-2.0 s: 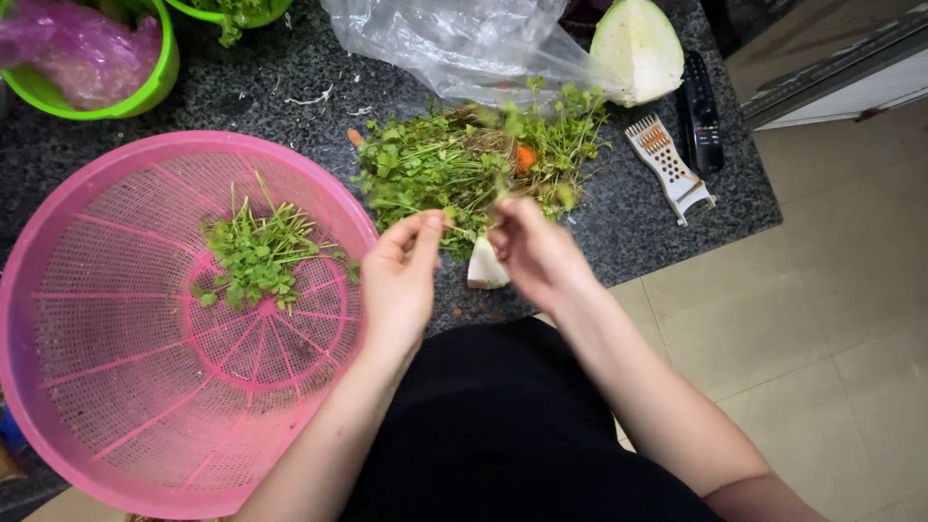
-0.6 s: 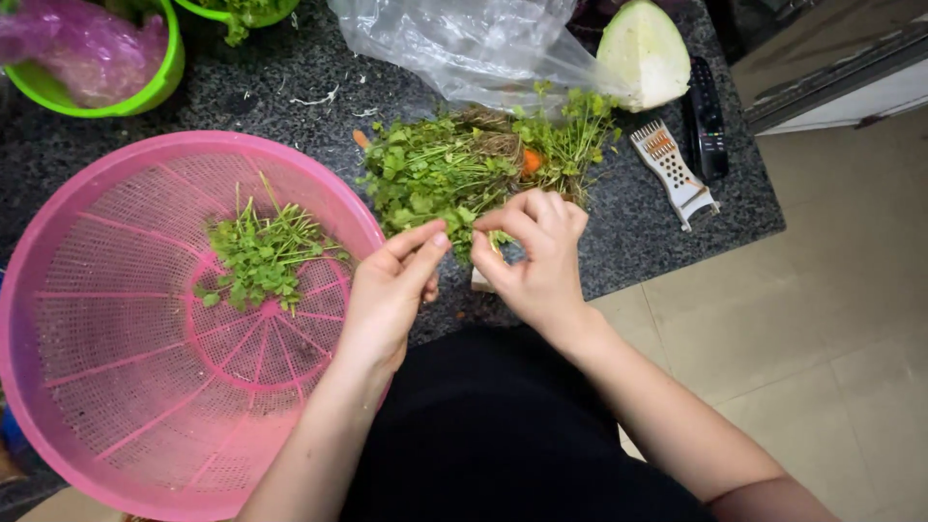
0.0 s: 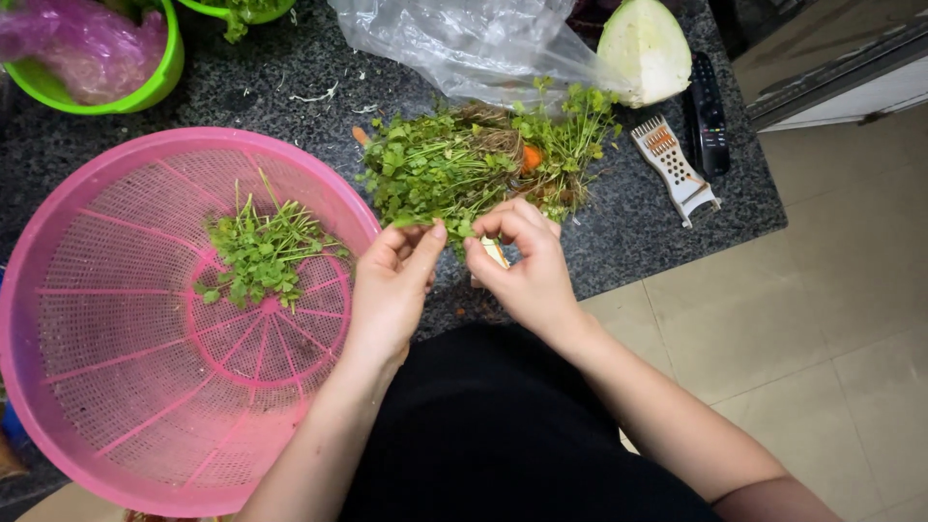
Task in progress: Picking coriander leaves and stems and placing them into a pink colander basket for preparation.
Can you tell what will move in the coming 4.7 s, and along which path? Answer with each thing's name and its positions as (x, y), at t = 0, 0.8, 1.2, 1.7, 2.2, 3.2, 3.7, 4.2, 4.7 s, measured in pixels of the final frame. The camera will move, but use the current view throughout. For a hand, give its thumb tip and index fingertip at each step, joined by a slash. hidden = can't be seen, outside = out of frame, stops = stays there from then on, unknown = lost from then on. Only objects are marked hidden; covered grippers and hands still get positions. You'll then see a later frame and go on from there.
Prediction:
coriander sprig: hidden hidden (484, 194) (452, 201) (411, 202) (398, 209) (272, 225) hidden hidden
left hand: (437, 231)/(439, 232) (304, 227)/(306, 203) (347, 234)/(349, 210) (448, 227)/(455, 210) (453, 215)/(462, 206) (444, 215)/(450, 209) (280, 231)/(290, 222) (332, 235)/(332, 203) (401, 242)/(398, 222)
right hand: (470, 243)/(480, 236) (504, 193)/(506, 189) (497, 202)/(498, 196) (499, 210)/(505, 203) (488, 228)/(483, 227) (496, 204)/(488, 214) (531, 187)/(546, 172) (457, 218)/(459, 208) (451, 218)/(453, 209)

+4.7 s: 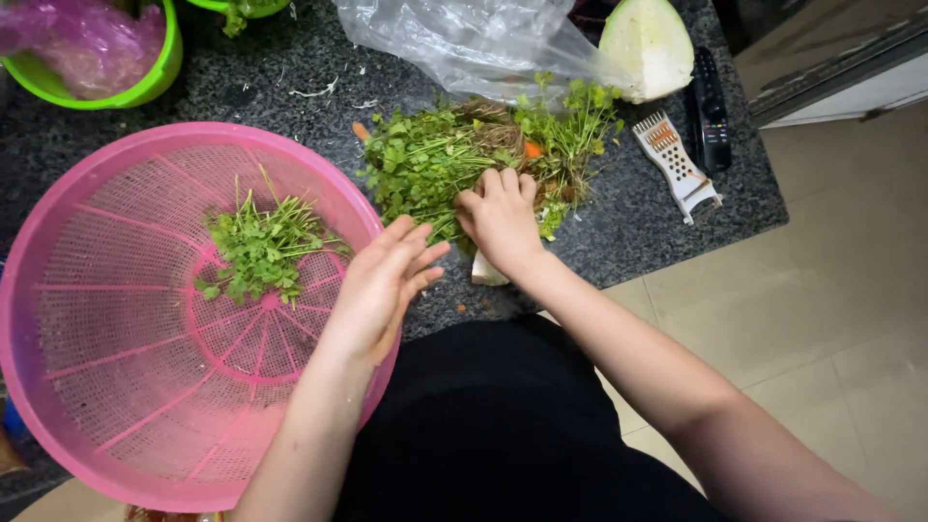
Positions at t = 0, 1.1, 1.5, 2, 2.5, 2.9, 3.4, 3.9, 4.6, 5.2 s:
coriander sprig: (447, 206) (448, 209) (454, 209) (453, 207) (441, 200) (335, 185) hidden hidden hidden hidden
left hand: (411, 237)/(408, 218) (441, 203)/(443, 197) (440, 202)/(449, 201) (452, 222)/(449, 211) (455, 213)/(451, 209) (401, 199)/(404, 196) (322, 217)/(313, 191) (393, 234)/(400, 210) (429, 247)/(443, 232) (462, 229)/(445, 196)
right hand: (460, 215)/(462, 206) (469, 232)/(473, 228) (480, 220)/(474, 222) (472, 226)/(462, 224) (469, 227)/(460, 229) (546, 175)/(539, 179) (483, 217)/(484, 209) (478, 225)/(479, 216) (481, 221)/(480, 213) (504, 213)/(496, 207)

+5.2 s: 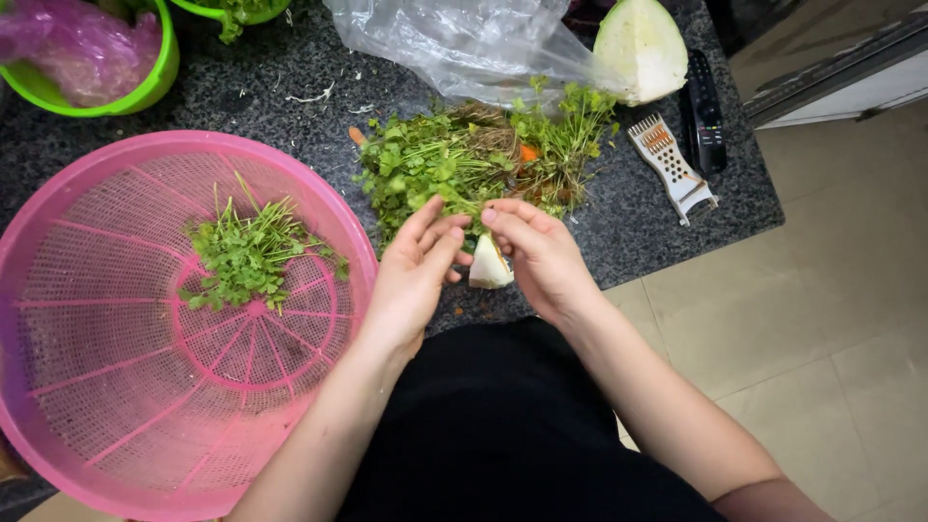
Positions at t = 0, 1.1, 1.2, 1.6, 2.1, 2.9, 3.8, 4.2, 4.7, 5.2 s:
coriander sprig: (452, 204) (448, 215) (456, 219) (458, 224) (435, 219) hidden hidden hidden hidden hidden
left hand: (454, 233)/(436, 199) (455, 221)/(457, 217) (459, 223)/(459, 216) (454, 220)/(458, 211) (450, 221)/(453, 221) (309, 219)/(298, 185) (465, 255)/(485, 254) (439, 232)/(451, 231) (434, 234)/(445, 234) (301, 226)/(312, 208)
right hand: (495, 216)/(488, 210) (495, 223)/(490, 215) (492, 224)/(487, 217) (480, 234)/(474, 227) (481, 232)/(478, 229) (472, 221)/(466, 213) (497, 205)/(500, 204) (469, 243)/(479, 219) (477, 233)/(482, 227) (494, 216)/(495, 212)

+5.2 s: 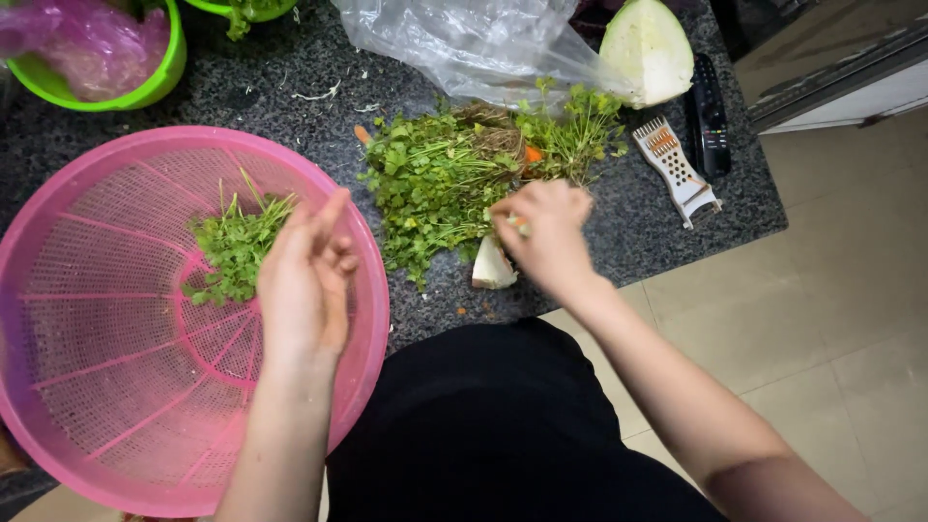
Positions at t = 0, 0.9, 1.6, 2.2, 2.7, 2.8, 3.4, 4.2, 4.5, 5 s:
coriander sprig: hidden (438, 203) (448, 177) (408, 212) (310, 187) (265, 182) hidden hidden hidden hidden
coriander sprig: hidden hidden hidden hidden hidden hidden (497, 229) (478, 222) (471, 223) hidden
left hand: (309, 221)/(320, 203) (447, 235)/(456, 217) (463, 209)/(461, 190) (452, 205)/(458, 198) (346, 182)/(364, 185) (295, 187)/(312, 184) (346, 223)/(339, 189) (427, 237)/(432, 213) (440, 243)/(438, 215) (396, 230)/(376, 193)
right hand: (502, 215)/(503, 210) (500, 215)/(502, 211) (499, 222)/(495, 221) (484, 232)/(482, 226) (601, 154)/(588, 161) (598, 158)/(593, 161) (524, 224)/(522, 222) (509, 229)/(514, 219) (505, 232)/(511, 221) (557, 177)/(584, 150)

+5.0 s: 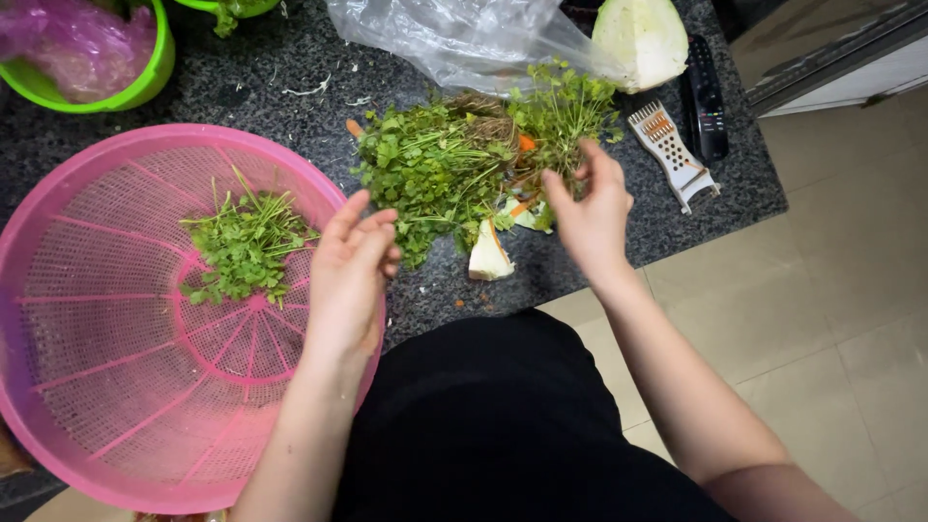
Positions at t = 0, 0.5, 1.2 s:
coriander sprig: hidden (422, 222) (403, 222)
left hand: (388, 230)/(367, 194) (371, 230)/(362, 201) (424, 223)/(430, 212)
right hand: (548, 174)/(574, 146) (450, 229)/(454, 224) (462, 238)/(471, 228)

